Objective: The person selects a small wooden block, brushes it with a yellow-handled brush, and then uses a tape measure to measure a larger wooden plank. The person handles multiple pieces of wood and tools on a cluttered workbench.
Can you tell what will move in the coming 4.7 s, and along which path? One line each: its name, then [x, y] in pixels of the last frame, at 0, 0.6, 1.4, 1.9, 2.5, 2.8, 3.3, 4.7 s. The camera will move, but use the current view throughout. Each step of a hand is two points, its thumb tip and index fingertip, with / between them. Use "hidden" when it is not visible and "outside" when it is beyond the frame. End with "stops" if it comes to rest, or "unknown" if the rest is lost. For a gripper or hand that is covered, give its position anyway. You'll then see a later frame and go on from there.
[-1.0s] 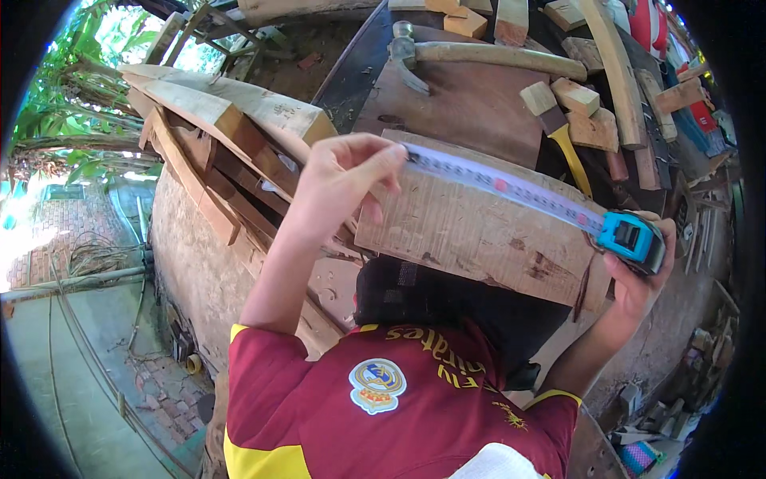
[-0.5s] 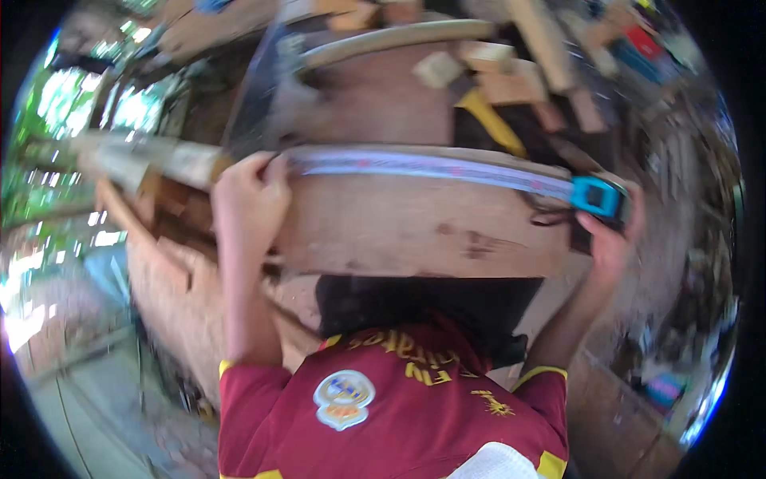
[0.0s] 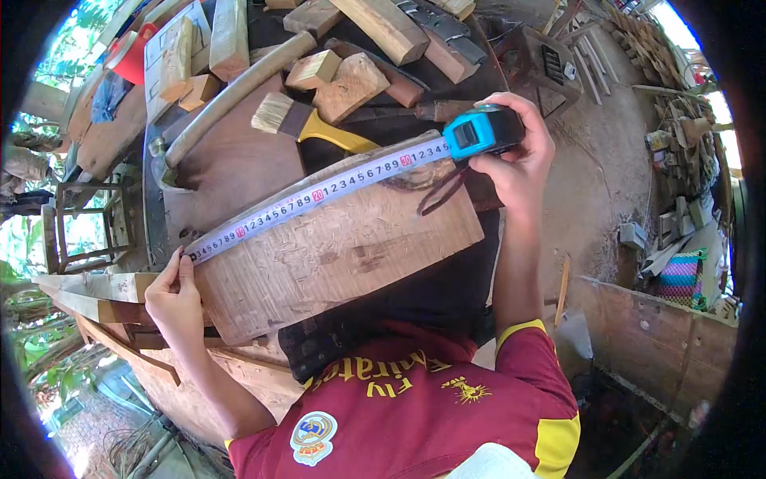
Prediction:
blue and black tape measure: [481, 132] [469, 119] [457, 122] [430, 160] [432, 122] [546, 178] [484, 306] [471, 266]
left hand: [184, 254]/[175, 246] [188, 257]/[183, 251] [191, 254]/[189, 247] [191, 249]/[142, 246] [173, 241]/[182, 234] [176, 226]/[188, 245] [177, 218]/[184, 233] [207, 340]/[187, 289]
right hand: [478, 153]/[491, 100] [480, 143]/[478, 79] [480, 141]/[482, 75] [437, 167]/[455, 123] [401, 142]/[457, 106] [535, 195]/[557, 162] [489, 327]/[489, 279] [472, 283]/[470, 201]

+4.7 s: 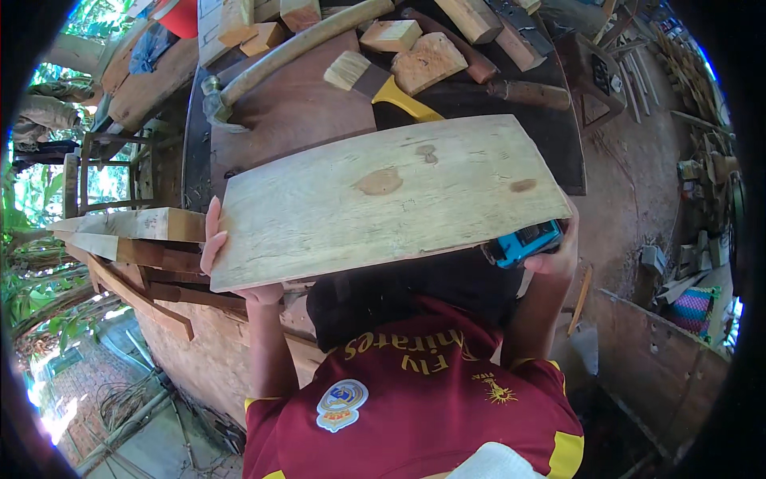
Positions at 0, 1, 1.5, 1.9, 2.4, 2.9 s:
blue and black tape measure: [524, 244] [490, 277] [546, 261] [542, 273] [518, 218] [517, 218]
wide wooden plank: [389, 198] [397, 165] stops
left hand: [239, 288]/[224, 231] [452, 252]/[445, 243] [465, 98]/[451, 101] [428, 65]/[418, 66] [445, 71]/[435, 72] [450, 71]/[447, 71]
right hand: [526, 260]/[529, 181] [470, 295]/[527, 258] [520, 260]/[581, 249] [519, 266]/[579, 257] [498, 204]/[561, 196] [491, 206]/[553, 208]

